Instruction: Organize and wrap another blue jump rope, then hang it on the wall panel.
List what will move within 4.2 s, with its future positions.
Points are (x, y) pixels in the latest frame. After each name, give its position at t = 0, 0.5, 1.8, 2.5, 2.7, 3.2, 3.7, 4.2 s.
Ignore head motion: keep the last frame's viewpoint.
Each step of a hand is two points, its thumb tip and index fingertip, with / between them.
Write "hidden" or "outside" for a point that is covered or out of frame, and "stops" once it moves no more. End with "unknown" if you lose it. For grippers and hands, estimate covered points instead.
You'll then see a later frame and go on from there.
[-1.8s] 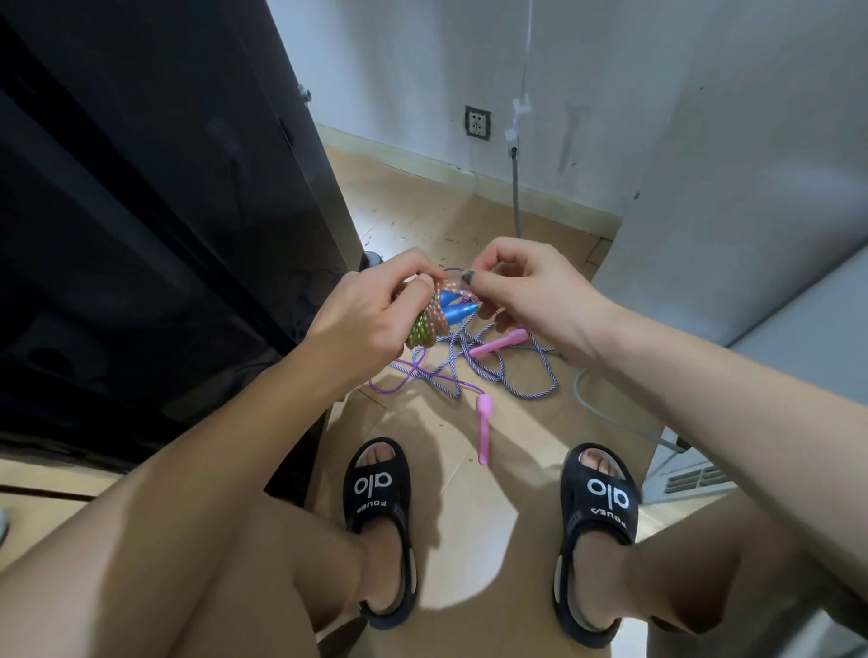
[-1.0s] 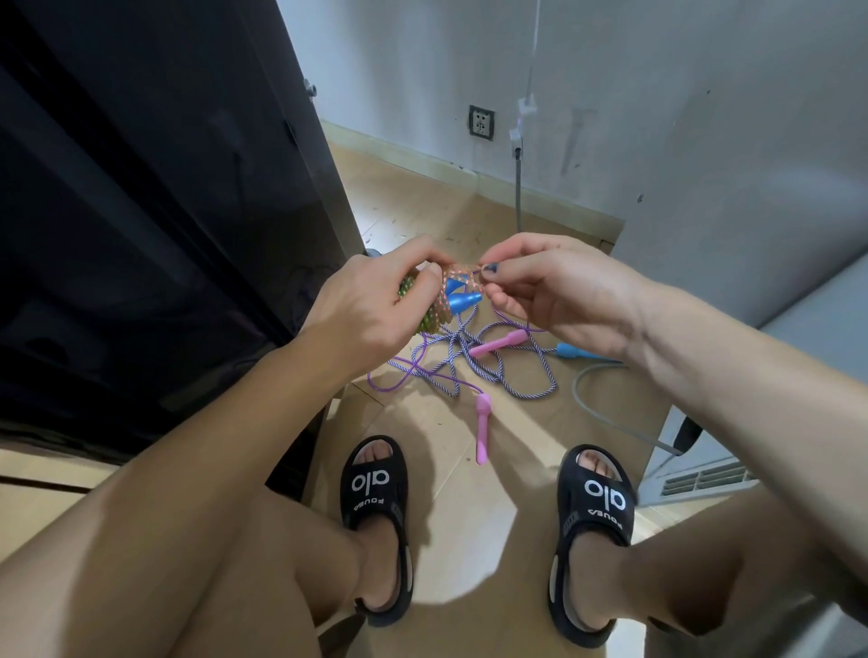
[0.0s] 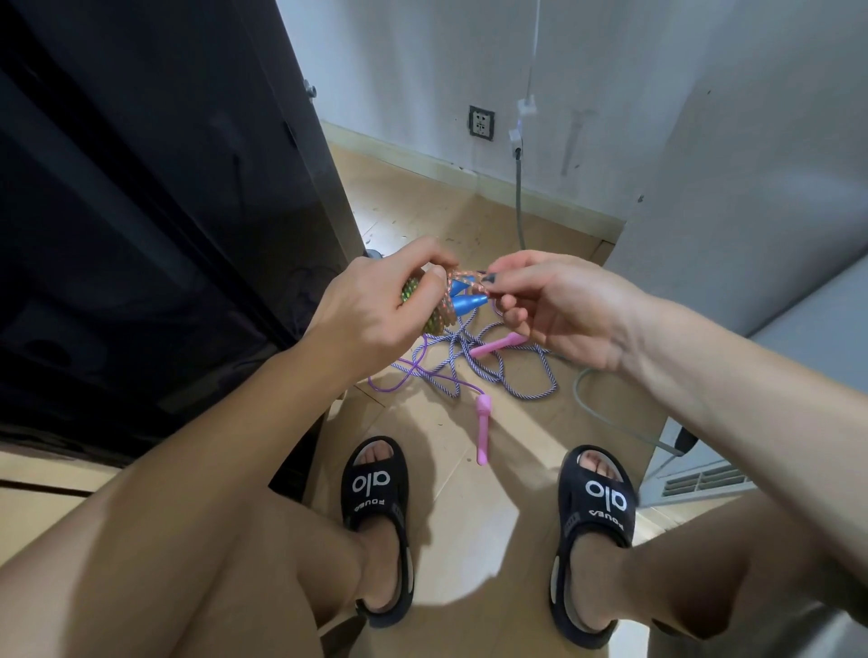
multicolored jump rope with blue handles: (445, 304) (453, 300) (455, 291) (461, 286) (461, 289) (456, 288) stops
left hand: (435, 265)/(452, 273) (441, 268)/(452, 267) (440, 260)/(444, 264) (444, 256)/(450, 258) (449, 262)/(452, 265) (442, 256)/(451, 263) (429, 251)/(436, 257) (434, 258)/(442, 262)
right hand: (481, 290)/(488, 271) (478, 294)/(493, 278) (483, 278)/(479, 291) (478, 281)/(476, 281) (477, 291)/(472, 288) (477, 279)/(476, 272) (470, 283)/(485, 276) (479, 270)/(477, 279)

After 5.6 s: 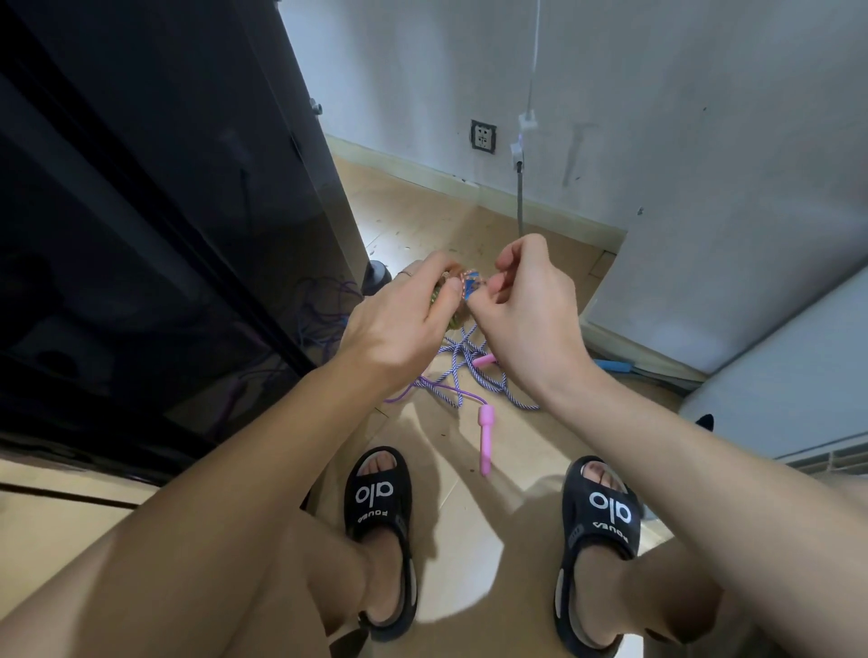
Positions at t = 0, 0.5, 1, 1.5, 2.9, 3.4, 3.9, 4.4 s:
multicolored jump rope with blue handles: (461, 296) (452, 304) (441, 315) (445, 319) (440, 317) (440, 322) (435, 294) (450, 317)
left hand: (453, 274)/(464, 271) (452, 271)/(463, 277) (449, 275)/(456, 278) (450, 262)/(458, 287) (442, 283)/(444, 279) (449, 266)/(446, 282) (424, 268)/(442, 296) (459, 246)/(470, 270)
right hand: (483, 284)/(499, 267) (481, 282)/(476, 264) (481, 288)/(480, 273) (484, 289)/(478, 276) (481, 295)/(474, 269) (474, 295)/(466, 271) (458, 311)/(441, 292) (474, 259)/(478, 256)

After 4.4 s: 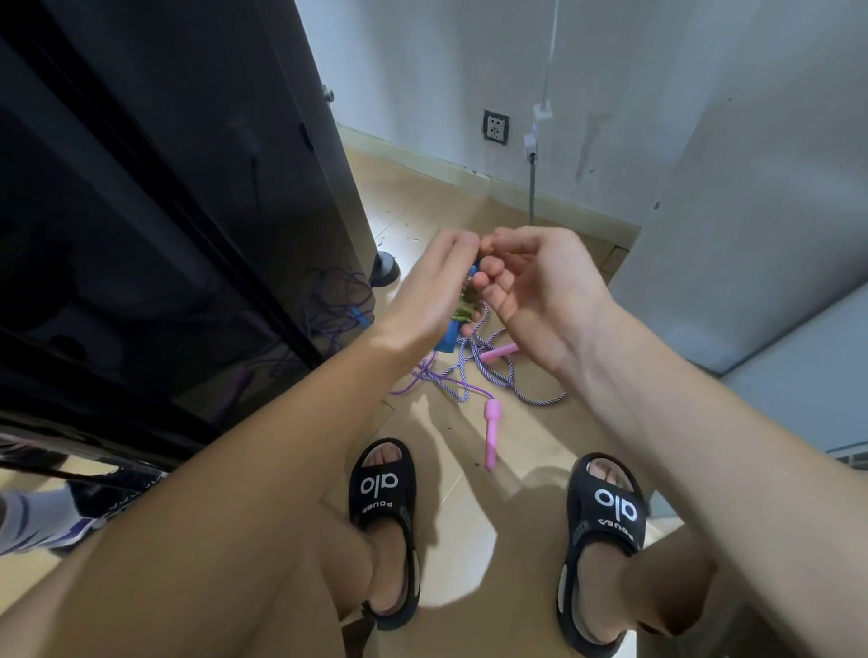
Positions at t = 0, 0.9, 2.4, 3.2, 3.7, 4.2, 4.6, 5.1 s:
multicolored jump rope with blue handles: (462, 309) (465, 310) (496, 319) outside hidden outside outside outside
left hand: (474, 237)/(484, 262) (476, 256)/(472, 299) (529, 252)/(516, 274) outside unknown
right hand: (489, 251)/(494, 247) (512, 246)/(520, 245) (513, 236)/(543, 233) outside unknown

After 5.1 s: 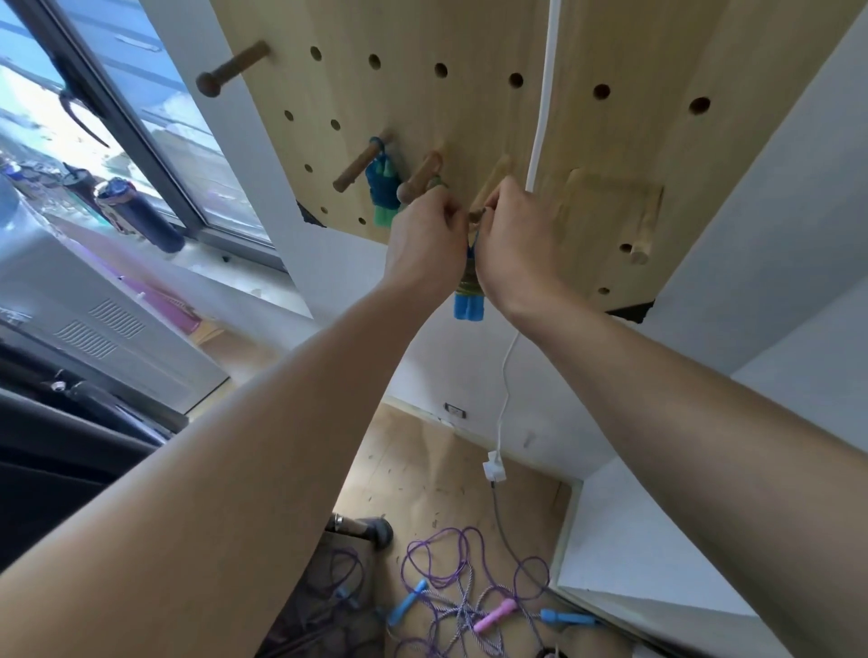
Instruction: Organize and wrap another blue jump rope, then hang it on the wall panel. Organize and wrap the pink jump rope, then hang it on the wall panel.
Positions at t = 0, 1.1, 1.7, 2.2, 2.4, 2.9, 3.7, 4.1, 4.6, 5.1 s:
multicolored jump rope with blue handles: (469, 282) (475, 255) (484, 237) (493, 211) (493, 211) hidden hidden hidden hidden hidden
purple jump rope with pink handles: (461, 590) (461, 590) (461, 590) (461, 590) (461, 590) (461, 590) (461, 590) (461, 590) (452, 593) outside
left hand: (449, 205)/(459, 219) (459, 213)/(468, 206) (484, 172)/(476, 174) (457, 235)/(476, 244) (468, 339)/(482, 360) (466, 642)/outside outside (442, 657)/(425, 633) outside outside
right hand: (498, 205)/(486, 206) (493, 195)/(493, 182) (512, 163)/(515, 166) (498, 233)/(500, 208) (503, 328)/(491, 303) (523, 639)/(511, 619) outside outside outside outside

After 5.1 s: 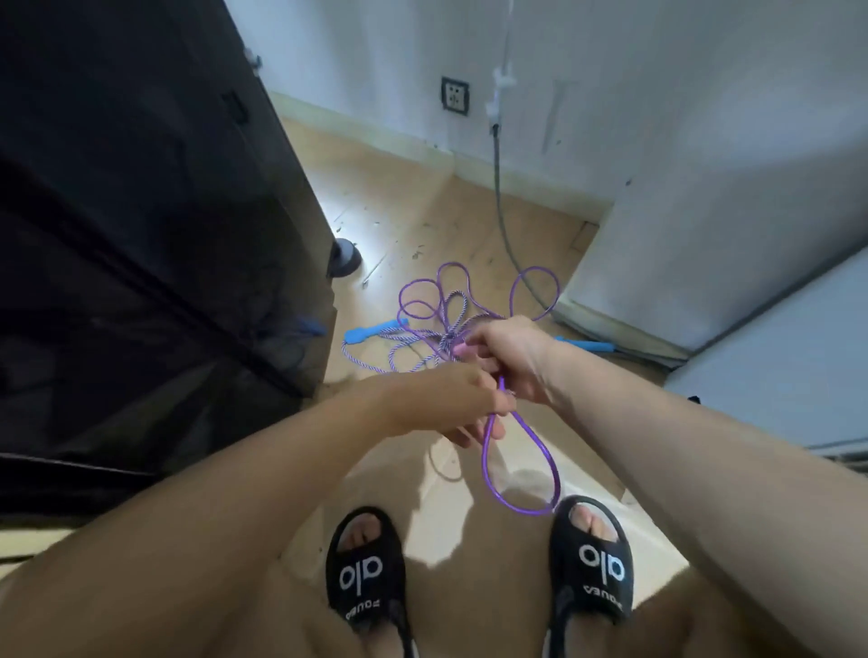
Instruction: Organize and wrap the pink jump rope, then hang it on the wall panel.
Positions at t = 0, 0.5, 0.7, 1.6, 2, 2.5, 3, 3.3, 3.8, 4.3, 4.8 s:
purple jump rope with pink handles: (491, 387) (474, 355) (463, 375) (461, 358) (449, 336) (450, 365) (445, 395) (440, 357) (469, 390) (477, 358) (442, 406)
left hand: (508, 403)/(503, 421) (478, 312)/(506, 334) (440, 316)/(460, 316) (435, 283)/(454, 276) (462, 295)/(474, 292) (452, 294)/(471, 303) (411, 298)/(429, 303) (418, 297)/(438, 308) (426, 311)/(447, 321) (435, 312)/(451, 312) (424, 307)/(441, 306)
right hand: (476, 348)/(461, 344) (502, 384)/(494, 399) (518, 421)/(511, 437) (520, 491)/(520, 458) (455, 351)/(466, 335) (458, 337)/(461, 352) (488, 504)/(469, 468) (447, 359)/(460, 403) (450, 350)/(449, 378) (428, 415)/(426, 416) (503, 604)/(499, 565)

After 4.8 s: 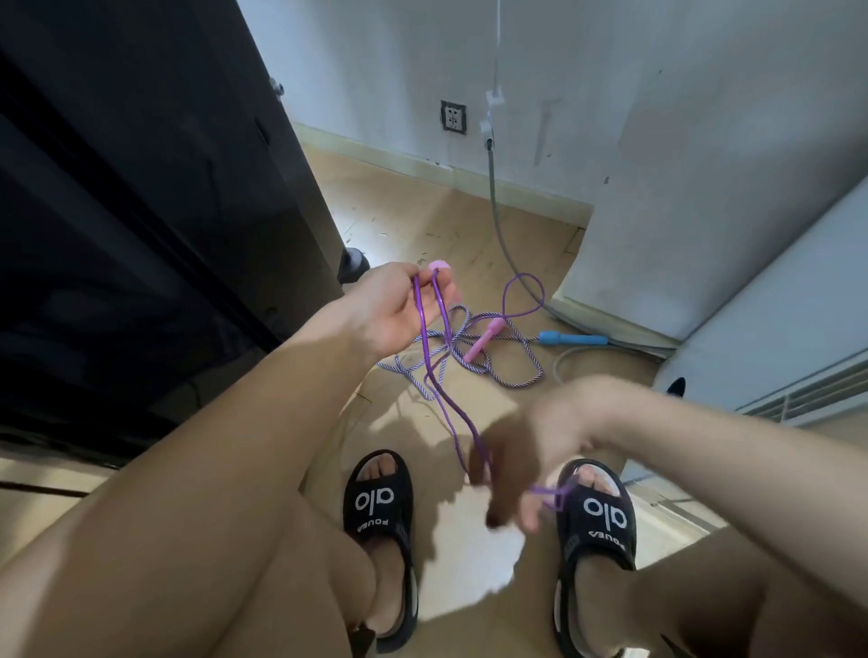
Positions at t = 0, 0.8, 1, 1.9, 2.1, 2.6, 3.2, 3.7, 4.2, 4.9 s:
purple jump rope with pink handles: (441, 373) (452, 372) (448, 376) (433, 405) (434, 399) (447, 406) (447, 393) (427, 394) (431, 380) (467, 365)
left hand: (423, 280)/(436, 276) (440, 279)/(452, 278) (447, 266)/(461, 268) (429, 270)/(450, 272) (443, 271)/(462, 273) (430, 274)/(450, 274) (432, 273)/(456, 276) (431, 275)/(450, 278) (441, 272)/(456, 281) (467, 287)/(454, 294)
right hand: (492, 523)/(491, 502) (463, 480)/(463, 474) (439, 314)/(437, 340) (455, 480)/(448, 480) (423, 330)/(419, 350) (467, 481)/(480, 499) (474, 480)/(471, 476) (461, 477)/(460, 485) (437, 425)/(450, 449) (485, 361)/(476, 307)

